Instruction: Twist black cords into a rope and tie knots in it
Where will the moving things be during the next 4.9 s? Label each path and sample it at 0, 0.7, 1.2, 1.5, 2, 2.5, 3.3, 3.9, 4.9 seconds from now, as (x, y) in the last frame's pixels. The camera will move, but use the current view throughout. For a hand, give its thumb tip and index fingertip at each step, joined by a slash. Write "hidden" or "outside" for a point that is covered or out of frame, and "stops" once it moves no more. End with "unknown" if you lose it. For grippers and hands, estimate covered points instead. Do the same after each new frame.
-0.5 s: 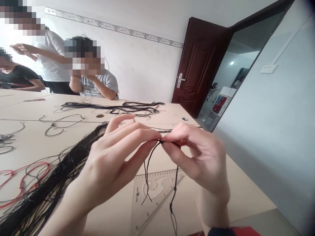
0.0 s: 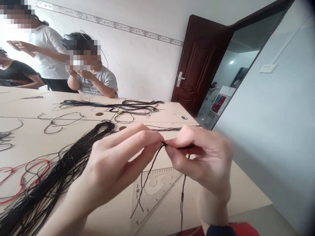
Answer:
black twisted knotted cord: (185, 148) (184, 143) (181, 137) (176, 134) (163, 117) (160, 119) (159, 118) (163, 162) (179, 144)
left hand: (153, 146)/(161, 145) (155, 143)/(160, 140) (152, 137)/(161, 135) (146, 128)/(154, 126) (132, 113)/(136, 113) (127, 112)/(128, 114) (133, 118)/(134, 120) (145, 131)/(146, 133) (147, 143)/(151, 146)
right hand: (166, 150)/(173, 161) (165, 146)/(166, 149) (168, 144)/(162, 135) (173, 142)/(168, 116) (172, 122)/(172, 128) (177, 122)/(175, 128) (175, 122)/(170, 123) (154, 136)/(149, 133) (161, 147)/(157, 143)

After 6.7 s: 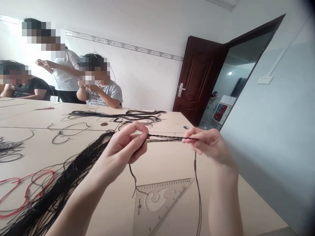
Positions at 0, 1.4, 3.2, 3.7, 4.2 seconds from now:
black twisted knotted cord: (175, 138) (177, 181) (178, 189) (177, 186) (177, 185)
left hand: (146, 132)/(146, 140) (160, 157)/(165, 164) unknown
right hand: (192, 145)/(187, 143) (173, 160)/(170, 161) (175, 167)/(170, 175) (176, 164)/(172, 172) (174, 163)/(170, 171)

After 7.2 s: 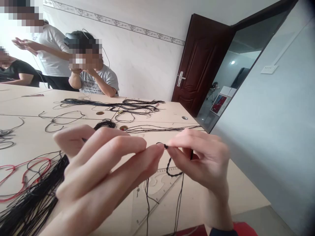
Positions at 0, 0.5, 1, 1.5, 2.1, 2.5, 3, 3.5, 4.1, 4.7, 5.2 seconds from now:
black twisted knotted cord: (169, 174) (167, 165) (166, 164) (157, 137) (163, 167) (160, 163) (162, 165) (162, 160) (164, 161) (164, 165) (161, 133)
left hand: (153, 156)/(160, 158) (154, 145)/(156, 151) (152, 140)/(154, 146) (151, 139)/(154, 143) (151, 142)/(154, 143) (149, 142)/(152, 144) (155, 143)/(157, 145) (150, 139)/(156, 139) (157, 135)/(161, 138) (149, 138)/(155, 139) (152, 138)/(159, 139)
right hand: (169, 148)/(167, 155) (166, 154)/(160, 154) (166, 150)/(161, 152) (158, 145)/(157, 149) (158, 141)/(155, 147) (162, 140)/(160, 145) (162, 140)/(160, 146) (164, 139)/(161, 143) (164, 137)/(165, 147) (169, 132)/(166, 140) (161, 141)/(161, 147)

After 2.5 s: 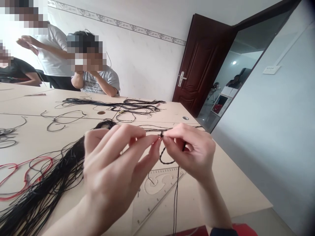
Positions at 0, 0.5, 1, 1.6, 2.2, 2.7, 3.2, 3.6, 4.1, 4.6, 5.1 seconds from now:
black twisted knotted cord: (163, 163) (165, 165) (165, 160) (166, 161) (167, 165) (163, 133) (162, 170) (165, 155) (167, 157) (169, 162) (167, 164)
left hand: (152, 142)/(155, 143) (157, 143)/(160, 145) (153, 138)/(159, 139) (159, 134)/(163, 137) (151, 137)/(158, 139) (154, 138)/(162, 139) (155, 137)/(158, 136) (153, 135)/(157, 136) (156, 140)/(159, 141) (159, 144)/(164, 141) (152, 141)/(160, 145)
right hand: (165, 139)/(163, 145) (165, 140)/(163, 146) (166, 139)/(164, 143) (166, 136)/(168, 146) (171, 132)/(169, 140) (163, 141)/(164, 146) (165, 136)/(166, 146) (168, 139)/(162, 139) (166, 144)/(162, 145) (170, 141)/(171, 148) (166, 141)/(169, 150)

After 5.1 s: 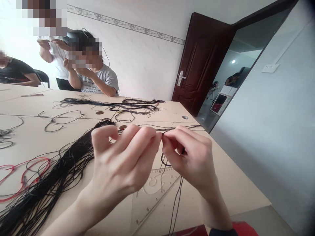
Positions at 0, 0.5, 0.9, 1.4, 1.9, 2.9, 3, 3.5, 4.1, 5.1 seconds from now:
black twisted knotted cord: (164, 164) (159, 163) (157, 168) (161, 161) (163, 168) (160, 161) (163, 160) (163, 157) (163, 159) (164, 163)
left hand: (149, 141)/(158, 145) (154, 134)/(160, 137) (152, 135)/(155, 138) (155, 136)/(160, 134) (155, 134)/(161, 136) (155, 131)/(159, 130) (156, 130)/(159, 130) (156, 134)/(161, 135) (159, 129)/(161, 130) (153, 137)/(158, 137)
right hand: (163, 140)/(166, 150) (162, 136)/(163, 148) (162, 138)/(161, 148) (164, 137)/(162, 145) (166, 137)/(168, 148) (163, 135)/(165, 143) (165, 134)/(167, 143) (161, 135)/(161, 143) (165, 134)/(166, 144) (163, 141)/(165, 149)

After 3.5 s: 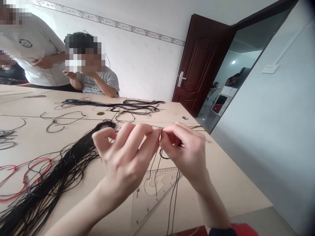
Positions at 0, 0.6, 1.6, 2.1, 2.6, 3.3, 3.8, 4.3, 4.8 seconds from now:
black twisted knotted cord: (163, 157) (163, 159) (164, 163) (164, 159) (165, 160) (170, 157) (173, 151) (173, 149) (168, 158)
left hand: (155, 134)/(161, 136) (159, 130)/(161, 130) (153, 137)/(158, 137) (157, 130)/(157, 136) (160, 132)/(156, 138) (138, 118)/(139, 142) unknown
right hand: (161, 136)/(161, 143) (165, 134)/(166, 144) (163, 141)/(165, 149) (163, 136)/(165, 144) (163, 137)/(165, 146) (169, 133)/(171, 143) (174, 129)/(175, 138) (174, 126)/(172, 132) (163, 134)/(163, 140)

